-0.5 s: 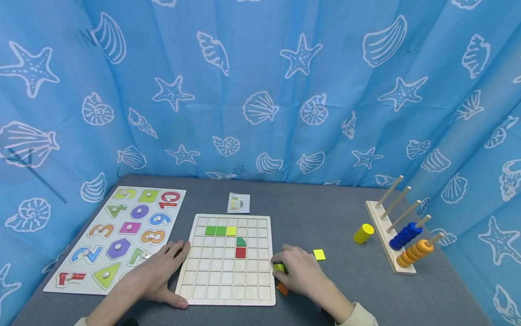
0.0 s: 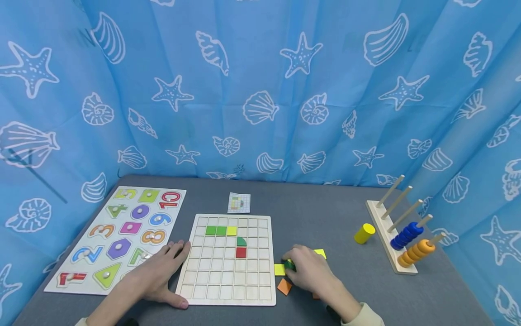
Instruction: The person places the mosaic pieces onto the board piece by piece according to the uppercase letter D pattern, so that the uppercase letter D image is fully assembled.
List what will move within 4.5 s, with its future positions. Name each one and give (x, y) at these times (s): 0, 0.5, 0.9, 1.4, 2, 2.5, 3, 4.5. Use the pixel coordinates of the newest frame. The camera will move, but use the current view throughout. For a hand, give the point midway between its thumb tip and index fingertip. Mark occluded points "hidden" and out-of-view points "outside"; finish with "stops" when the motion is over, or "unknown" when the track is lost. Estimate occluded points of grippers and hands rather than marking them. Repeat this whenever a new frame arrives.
green quarter-circle tile: (290, 264) (287, 260) (283, 259) (280, 256) (280, 254) (280, 256) (274, 258) (240, 268)
right hand: (289, 267) (289, 265) (288, 260) (285, 253) (281, 258) (281, 257) (274, 261) (243, 272)

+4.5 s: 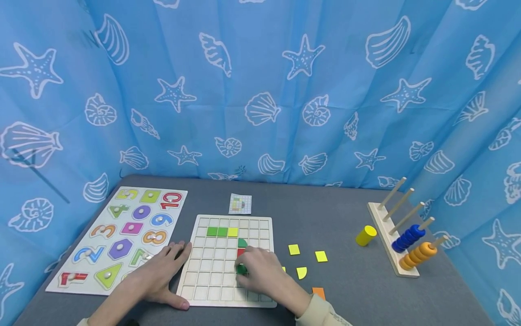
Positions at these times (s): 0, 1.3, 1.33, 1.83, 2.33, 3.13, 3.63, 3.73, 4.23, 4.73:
right hand: (244, 273) (247, 269) (247, 268) (246, 265) (248, 268) (279, 268) (295, 272) (295, 272) (300, 278) (295, 275)

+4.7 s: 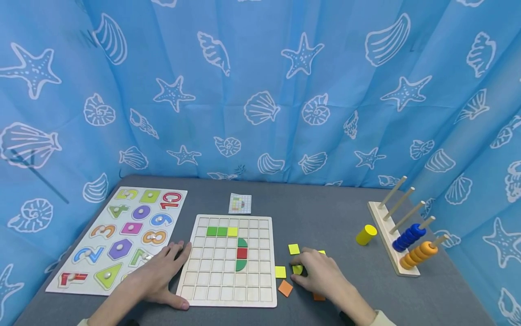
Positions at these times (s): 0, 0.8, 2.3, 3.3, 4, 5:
yellow quarter-circle tile: (297, 269) (271, 264) (226, 277) stops
right hand: (295, 275) (269, 269) (230, 282) (245, 277) (284, 286) (287, 294)

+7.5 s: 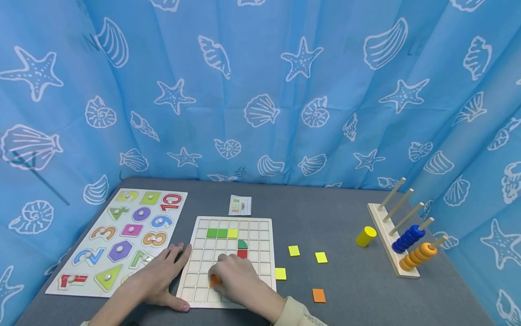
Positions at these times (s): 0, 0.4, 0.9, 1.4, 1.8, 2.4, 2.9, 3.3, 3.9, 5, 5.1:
orange square tile: (319, 295) (319, 295) (319, 295) (319, 295) (319, 295) (319, 295) (320, 293) (313, 287) (305, 286) stops
right hand: (218, 285) (218, 286) (220, 286) (244, 285) (273, 285) (306, 292) (315, 298) (308, 294) (302, 291) stops

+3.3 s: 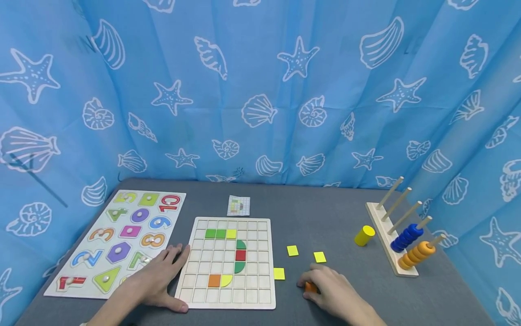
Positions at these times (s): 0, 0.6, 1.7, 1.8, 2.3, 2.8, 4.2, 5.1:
orange square tile: (311, 287) (303, 286) (300, 287) (300, 286) (288, 281) (258, 270) (199, 281) (201, 281)
right hand: (307, 294) (300, 291) (298, 292) (297, 292) (285, 286) (256, 274) (203, 284) (212, 281)

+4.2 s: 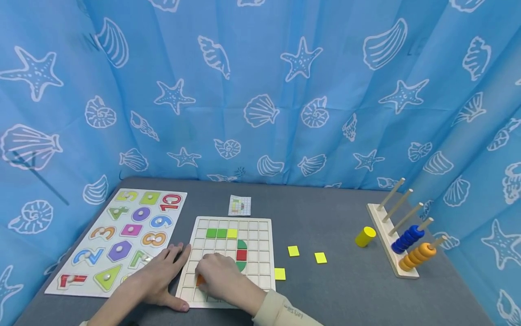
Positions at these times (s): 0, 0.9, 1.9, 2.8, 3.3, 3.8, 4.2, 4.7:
yellow square tile: (280, 273) (280, 273) (280, 273) (279, 273) (280, 273) (273, 270) (254, 270) (223, 272)
right hand: (204, 284) (213, 281) (273, 271) (283, 280) (284, 278) (275, 273) (257, 273) (227, 275)

